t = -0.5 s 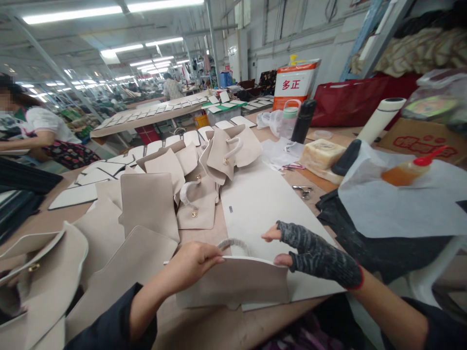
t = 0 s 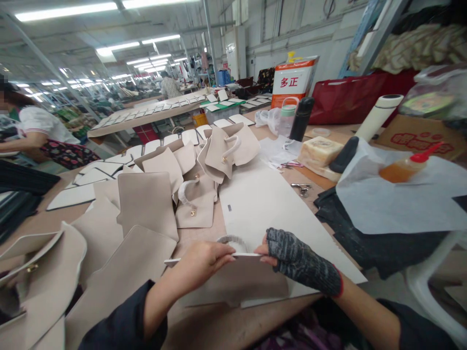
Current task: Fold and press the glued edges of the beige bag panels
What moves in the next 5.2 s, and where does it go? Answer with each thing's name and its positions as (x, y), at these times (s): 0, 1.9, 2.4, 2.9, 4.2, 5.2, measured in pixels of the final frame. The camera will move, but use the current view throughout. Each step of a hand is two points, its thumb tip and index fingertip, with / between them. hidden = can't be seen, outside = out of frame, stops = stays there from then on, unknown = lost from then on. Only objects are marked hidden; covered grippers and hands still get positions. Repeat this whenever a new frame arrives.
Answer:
beige bag panel with handle: (244, 144) (244, 144) (245, 177) (247, 226) (220, 295) (227, 290)
right hand: (263, 255)/(257, 254) (292, 179)/(292, 181) unknown

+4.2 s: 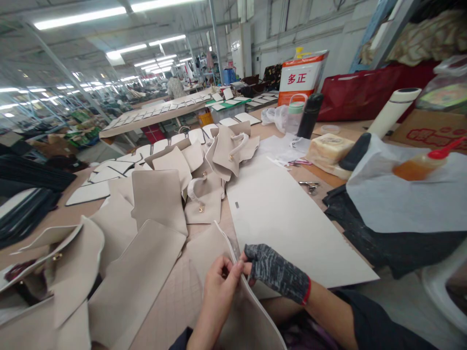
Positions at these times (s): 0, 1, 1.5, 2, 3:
beige bag panel with handle: (230, 287) (236, 282) (244, 287) (249, 278) (246, 289)
left hand: (243, 261)/(234, 276) (231, 255)/(230, 271) (206, 252)/(211, 237) (216, 269)/(223, 269) (245, 262)/(247, 270)
right hand: (240, 267)/(241, 271) (248, 271)/(245, 253) unknown

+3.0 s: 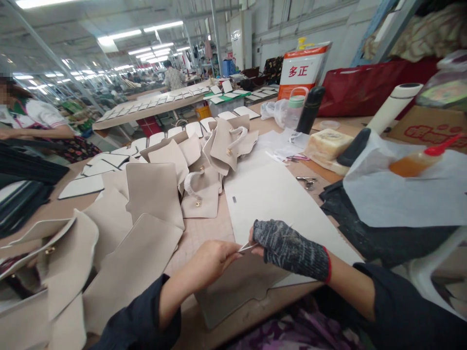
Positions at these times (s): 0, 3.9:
beige bag panel with handle: (224, 144) (258, 247)
left hand: (241, 255)/(242, 263) (267, 249)/(263, 258)

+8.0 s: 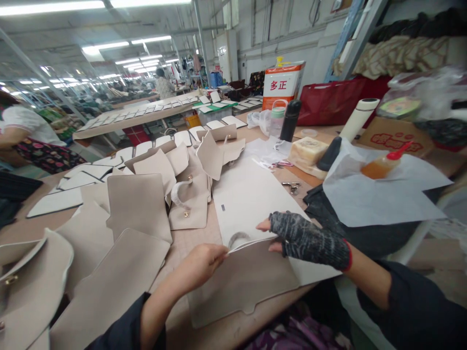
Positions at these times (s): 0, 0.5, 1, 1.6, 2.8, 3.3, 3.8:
beige bag panel with handle: (244, 277) (243, 284) (246, 284) (250, 287) (240, 273) hidden hidden
left hand: (225, 256)/(226, 267) (246, 255)/(250, 253) (234, 256)/(238, 258) (222, 257)/(221, 266) (216, 246)/(214, 247) (216, 193)/(214, 189) (195, 162)/(196, 160)
right hand: (270, 242)/(261, 227) (263, 247)/(261, 246) unknown

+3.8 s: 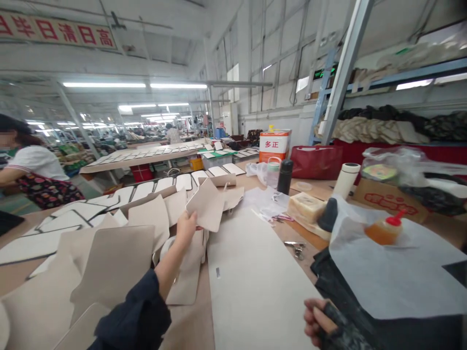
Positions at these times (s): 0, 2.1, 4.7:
beige bag panel with handle: (207, 204) outside outside
left hand: (196, 214)/(197, 211) outside outside
right hand: (311, 306)/(310, 308) outside (266, 323)/(262, 343)

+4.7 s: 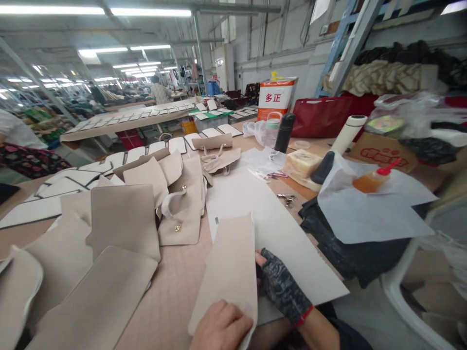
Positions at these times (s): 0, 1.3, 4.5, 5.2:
beige bag panel with handle: (228, 277) (226, 309) (228, 304) (227, 302)
left hand: (256, 349)/(253, 327) (237, 276)/(232, 290) (222, 276)/(226, 284) (205, 279)/(209, 288)
right hand: (256, 252)/(252, 264) (235, 281)/(237, 279) unknown

